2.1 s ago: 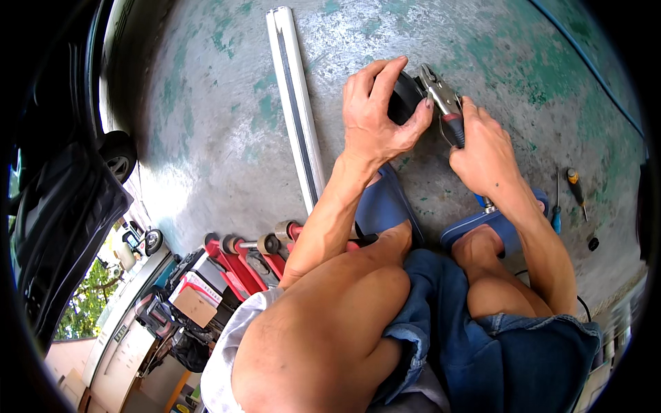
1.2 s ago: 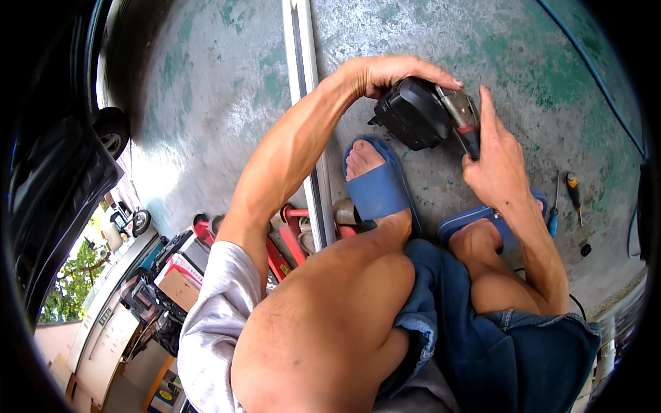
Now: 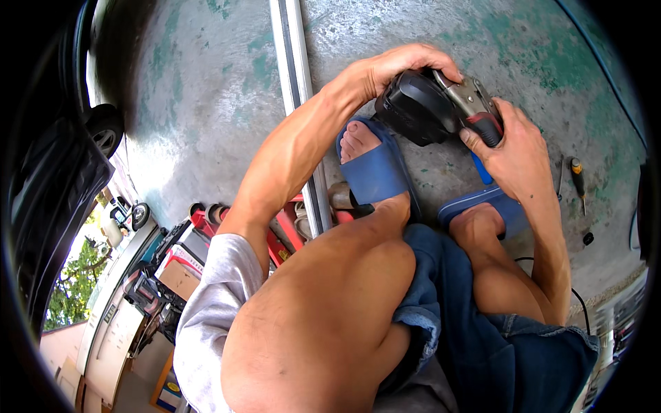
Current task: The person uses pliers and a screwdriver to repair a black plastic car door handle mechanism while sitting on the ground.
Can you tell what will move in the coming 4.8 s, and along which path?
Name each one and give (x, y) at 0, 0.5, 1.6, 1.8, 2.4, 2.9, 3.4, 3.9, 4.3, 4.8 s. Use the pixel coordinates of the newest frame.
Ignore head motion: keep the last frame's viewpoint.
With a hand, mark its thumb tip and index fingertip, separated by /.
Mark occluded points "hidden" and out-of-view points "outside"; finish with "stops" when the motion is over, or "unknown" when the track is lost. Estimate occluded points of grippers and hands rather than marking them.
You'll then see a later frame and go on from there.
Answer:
black plastic handle mechanism: (417, 107) (408, 112) (403, 100) (403, 114) (400, 136) (410, 125) (427, 120) (417, 128) (428, 133) (418, 128)
locking pliers with red and black grip: (475, 114) (475, 120) (469, 114) (478, 119) (477, 134) (475, 128) (476, 123) (462, 132) (470, 139) (458, 136)
left hand: (449, 80)/(452, 68) (443, 91)/(444, 61) (419, 148)/(398, 32) (417, 167)/(394, 34) (411, 185)/(394, 59) (427, 165)/(418, 51) (435, 153)/(420, 40) (427, 159)/(419, 67) (432, 157)/(435, 67) (426, 159)/(421, 74)
right hand: (481, 139)/(496, 100) (502, 163)/(507, 103) (497, 169)/(499, 109) (504, 170)/(508, 103) (509, 180)/(509, 105) (506, 181)/(504, 107) (506, 182)/(503, 109) (493, 191)/(481, 123) (490, 181)/(486, 121) (473, 192)/(452, 123)

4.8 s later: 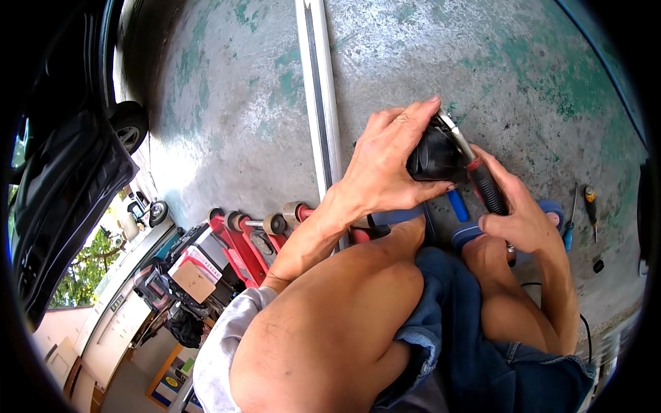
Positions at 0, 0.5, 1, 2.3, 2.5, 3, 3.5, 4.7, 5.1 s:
black plastic handle mechanism: (435, 155) (425, 158) (426, 165) (433, 162) (433, 161) (435, 159) (443, 151) (444, 111) (449, 118)
locking pliers with red and black grip: (474, 163) (469, 173) (471, 170) (475, 161) (474, 160) (475, 159) (475, 148) (470, 116) (473, 119)
left hand: (442, 186)/(439, 102) (433, 187)/(433, 102) (430, 177)/(420, 99) (444, 183)/(434, 92) (443, 182)/(434, 93) (444, 181)/(437, 93) (456, 173)/(444, 93) (452, 141)/(443, 71) (454, 141)/(447, 74)
right hand: (485, 219)/(469, 150) (475, 225)/(469, 147) (485, 209)/(487, 128) (484, 198)/(492, 116) (483, 196)/(492, 115) (483, 193)/(492, 114) (481, 176)/(488, 117) (472, 142)/(482, 108) (473, 146)/(482, 132)

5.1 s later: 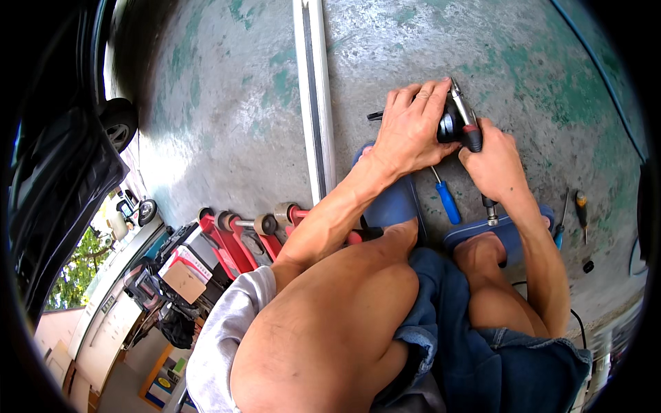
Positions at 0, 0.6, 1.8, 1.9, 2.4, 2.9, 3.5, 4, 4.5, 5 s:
black plastic handle mechanism: (445, 123) (430, 111) (445, 127) (449, 126) (437, 130) (431, 136) (443, 150) (448, 152) (434, 133) (431, 131)
locking pliers with red and black grip: (469, 124) (461, 125) (481, 127) (483, 124) (490, 136) (485, 142) (494, 153) (491, 155) (474, 141) (473, 141)
left hand: (449, 145)/(446, 79) (443, 133)/(450, 94) (476, 81)/(462, 89) (475, 81)/(465, 86) (474, 126)/(467, 112) (474, 139)/(470, 126) (476, 151)/(474, 137) (470, 147)/(468, 134) (441, 168)/(433, 97) (446, 168)/(428, 106)
right hand: (467, 151)/(476, 137) (461, 158)/(474, 135) (476, 158)/(491, 98) (478, 155)/(493, 95) (474, 153)/(503, 88) (475, 159)/(503, 87) (486, 170)/(495, 136) (498, 197)/(501, 147) (487, 195)/(491, 149) (490, 194)/(499, 136)

